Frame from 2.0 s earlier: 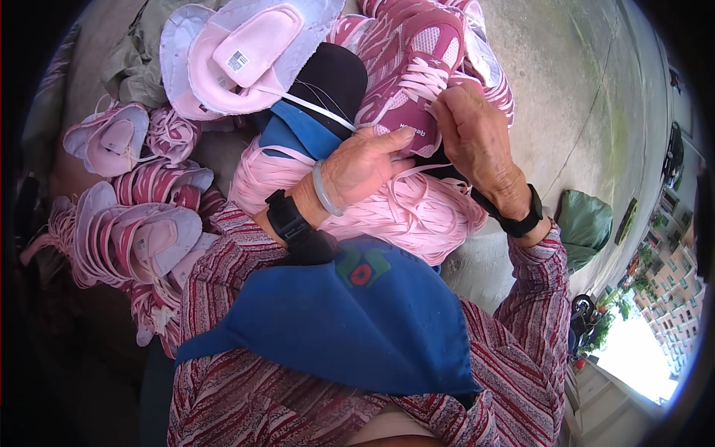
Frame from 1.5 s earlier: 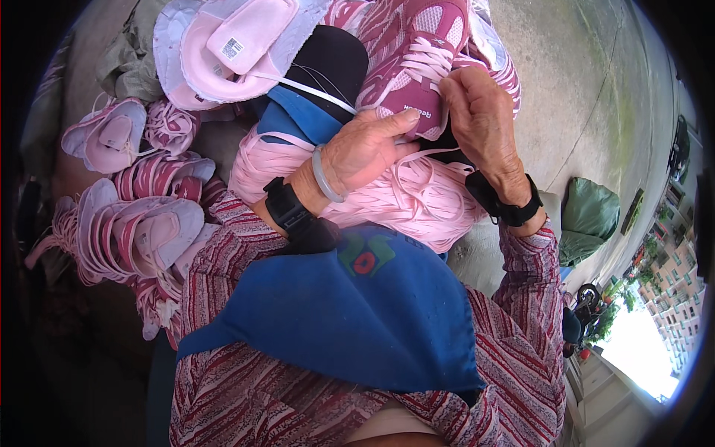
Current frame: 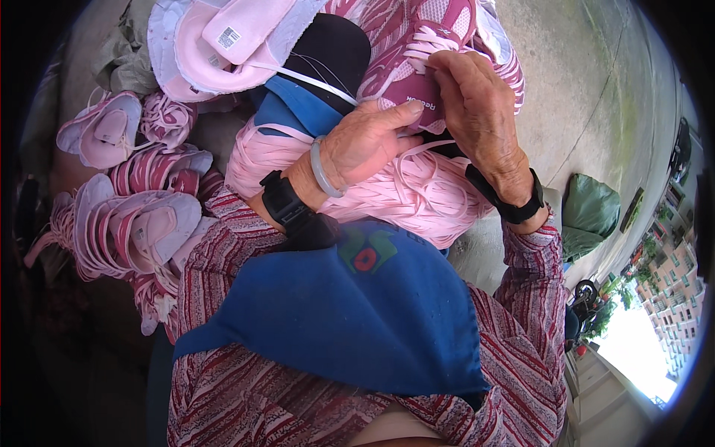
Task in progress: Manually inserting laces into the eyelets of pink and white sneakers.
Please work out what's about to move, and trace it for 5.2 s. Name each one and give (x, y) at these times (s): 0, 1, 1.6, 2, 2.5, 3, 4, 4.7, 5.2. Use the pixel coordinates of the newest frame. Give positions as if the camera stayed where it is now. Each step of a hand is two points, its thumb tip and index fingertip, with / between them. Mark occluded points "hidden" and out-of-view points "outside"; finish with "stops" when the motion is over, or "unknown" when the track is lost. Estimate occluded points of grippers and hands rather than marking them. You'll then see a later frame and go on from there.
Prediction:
pink shoelace: (428, 50) (444, 74) (425, 60) (426, 70) (421, 56) (436, 62) (421, 51) (427, 54) (419, 48)
left hand: (412, 106)/(433, 95) (387, 85)/(376, 106) (84, 90)/(90, 139) (35, 170)/(33, 167) (374, 53)/(378, 30) (373, 31)/(379, 24) (372, 42)/(373, 35) (398, 49)/(389, 40) (373, 56)/(386, 38)
right hand: (445, 78)/(433, 58) (211, 320)/(213, 301) (444, 99)/(447, 81) (482, 100)/(484, 96) (500, 107)/(489, 99) (602, 143)/(602, 118) (474, 125)/(473, 117) (455, 134)/(453, 128) (454, 80)/(454, 68)

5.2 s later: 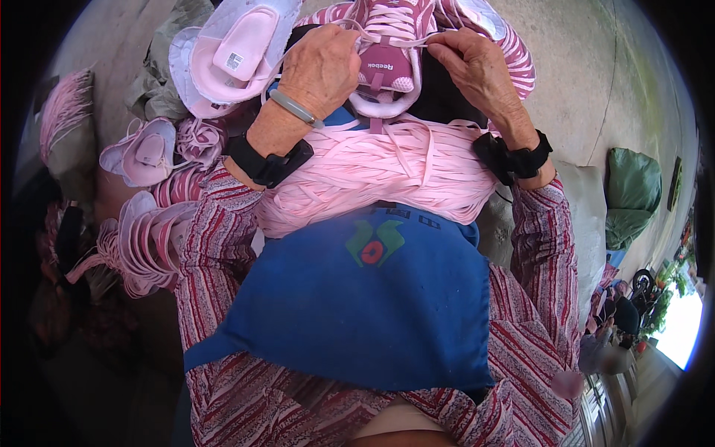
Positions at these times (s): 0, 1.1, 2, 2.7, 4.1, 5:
pink and white sneaker upper: (388, 47) (396, 41) (392, 28) (386, 43) stops
pink shoelace: (390, 31) (391, 26) (387, 24) (386, 39) (380, 49) (384, 50)
left hand: (352, 48)/(359, 31) (393, 60)/(386, 53) (404, 53)/(396, 44) (364, 125)/(375, 133) (369, 52)/(361, 38) (386, 89)/(407, 103)
right hand: (432, 51)/(431, 42) (416, 47)/(421, 47) (417, 60)/(416, 51) (388, 140)/(367, 148) (251, 328)/(244, 310) (286, 330)/(265, 318)

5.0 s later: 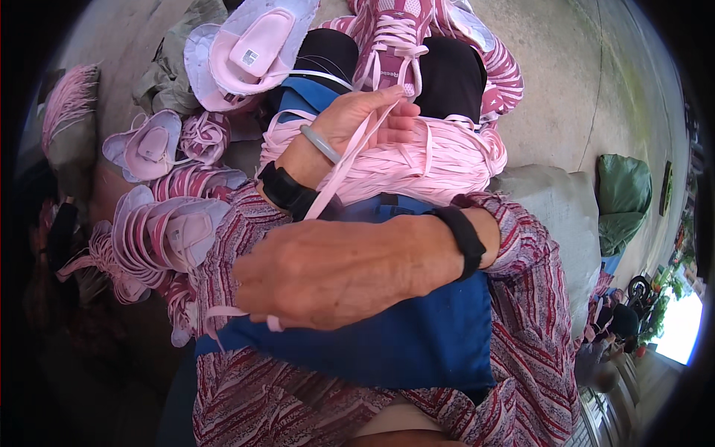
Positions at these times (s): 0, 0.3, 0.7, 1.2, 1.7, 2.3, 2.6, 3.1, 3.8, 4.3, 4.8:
left hand: (391, 88)/(409, 103) (392, 97)/(384, 100) (360, 100)/(369, 87) (411, 148)/(411, 166) (121, 117)/(130, 120) (66, 133)/(70, 121) (345, 40)/(345, 38) (350, 54)/(344, 53) (355, 69)/(348, 70) (355, 54)/(347, 53) (363, 49)/(359, 51)
right hand: (289, 314)/(268, 300) (416, 89)/(421, 61) (420, 74)/(426, 76) (410, 94)/(403, 103) (483, 52)/(473, 61) (507, 62)/(494, 63) (468, 69)/(463, 55) (454, 33)/(463, 57) (466, 86)/(462, 72) (452, 88)/(448, 80) (442, 84)/(439, 78)

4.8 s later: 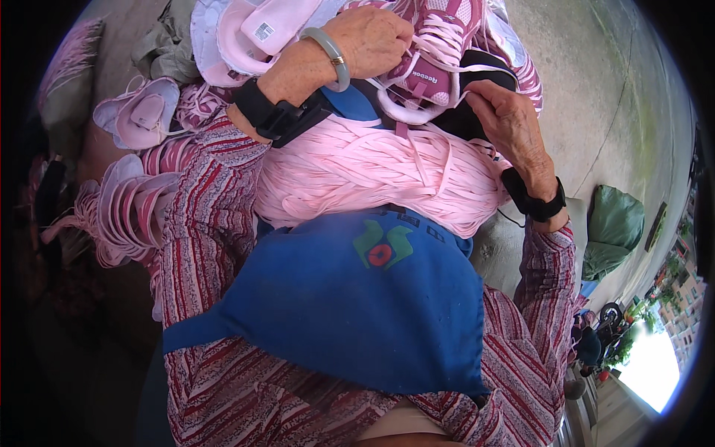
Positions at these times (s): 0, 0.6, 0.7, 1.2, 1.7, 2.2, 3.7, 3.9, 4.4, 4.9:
pink and white sneaker upper: (430, 56) (430, 56) (430, 56) (433, 63) (431, 63) (447, 68) (441, 55) stops
left hand: (397, 44)/(391, 44) (400, 47)/(388, 48) (401, 42)/(391, 45) (392, 64)/(386, 45) (391, 44)/(411, 36) (419, 73)/(427, 67) (440, 68)/(439, 64) (432, 61)/(429, 61) (424, 129)/(422, 129) (414, 87)/(424, 102)
right hand: (472, 99)/(471, 91) (470, 79)/(468, 73) (465, 75)/(464, 70) (459, 74)/(457, 68) (444, 71)/(450, 77) (457, 70)/(454, 66) (443, 72)/(454, 66) (456, 75)/(457, 69) (418, 104)/(406, 76) (410, 133)/(397, 127)

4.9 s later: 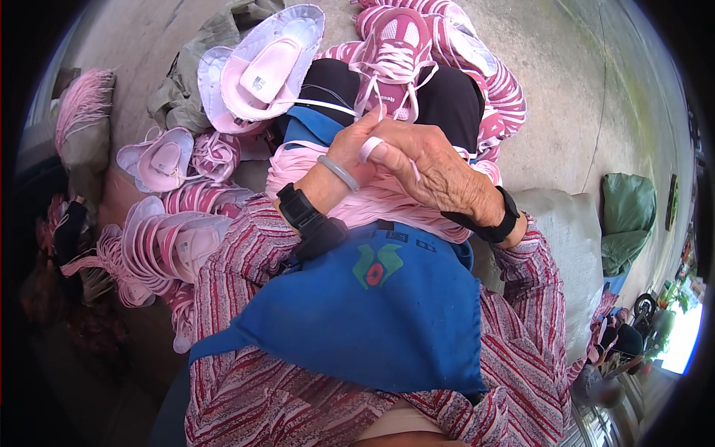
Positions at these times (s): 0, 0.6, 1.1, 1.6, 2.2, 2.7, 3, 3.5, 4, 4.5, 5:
left hand: (387, 116)/(400, 127) (351, 102)/(367, 114) (371, 103)/(390, 132) (297, 62)/(315, 85) (290, 40)/(313, 47) (337, 81)/(341, 90) (332, 87)/(338, 86) (342, 87)/(340, 79) (352, 88)/(345, 81) (360, 89)/(354, 83) (355, 91)/(348, 83)
right hand: (370, 152)/(366, 151) (294, 221)/(312, 203) (401, 159)/(395, 160) (455, 84)/(434, 92) (474, 95)/(470, 87) (443, 115)/(442, 108) (441, 114)/(436, 102) (438, 122)/(434, 113) (436, 116)/(435, 108) (435, 115)/(435, 110) (431, 108)/(434, 103)

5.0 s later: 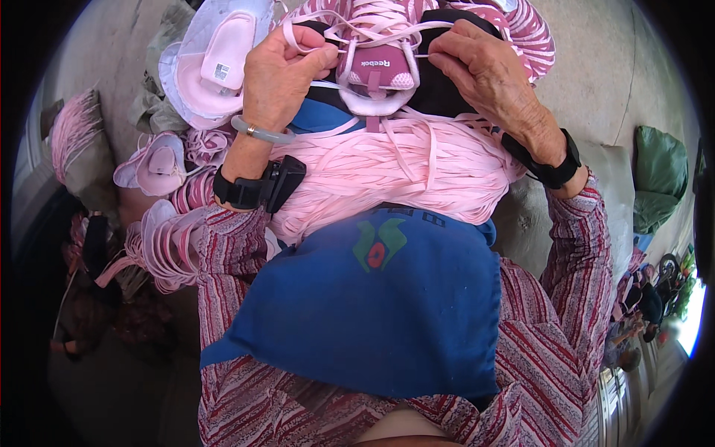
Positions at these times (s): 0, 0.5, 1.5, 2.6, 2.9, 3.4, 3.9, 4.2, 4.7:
pink and white sneaker upper: (379, 47) (382, 47) (382, 26) (375, 31) (378, 19) (341, 38) (369, 1) outside hidden
pink shoelace: (380, 27) (380, 25) (382, 19) (375, 21) (377, 12) (336, 24) hidden hidden hidden
pink sneaker upper with lavender lining: (227, 54) (227, 54) (227, 54) (227, 54) (227, 54) (227, 54) (217, 54) (221, 80) outside
left hand: (334, 50)/(325, 42) (348, 81)/(326, 59) (386, 66)/(388, 56) (320, 6)/(323, 13) (383, 99)/(378, 83) (370, 83)/(361, 70) (174, 105)/(190, 84) (199, 142)/(211, 119) (347, 12)/outside
right hand: (434, 58)/(437, 51) (429, 60)/(437, 58) (420, 64)/(423, 50) (410, 61)/(428, 53) (413, 42)/(423, 38) (371, 18)/(373, 3) (367, 61)/(356, 31) (378, 52)/(368, 30) (363, 70)/(353, 50)

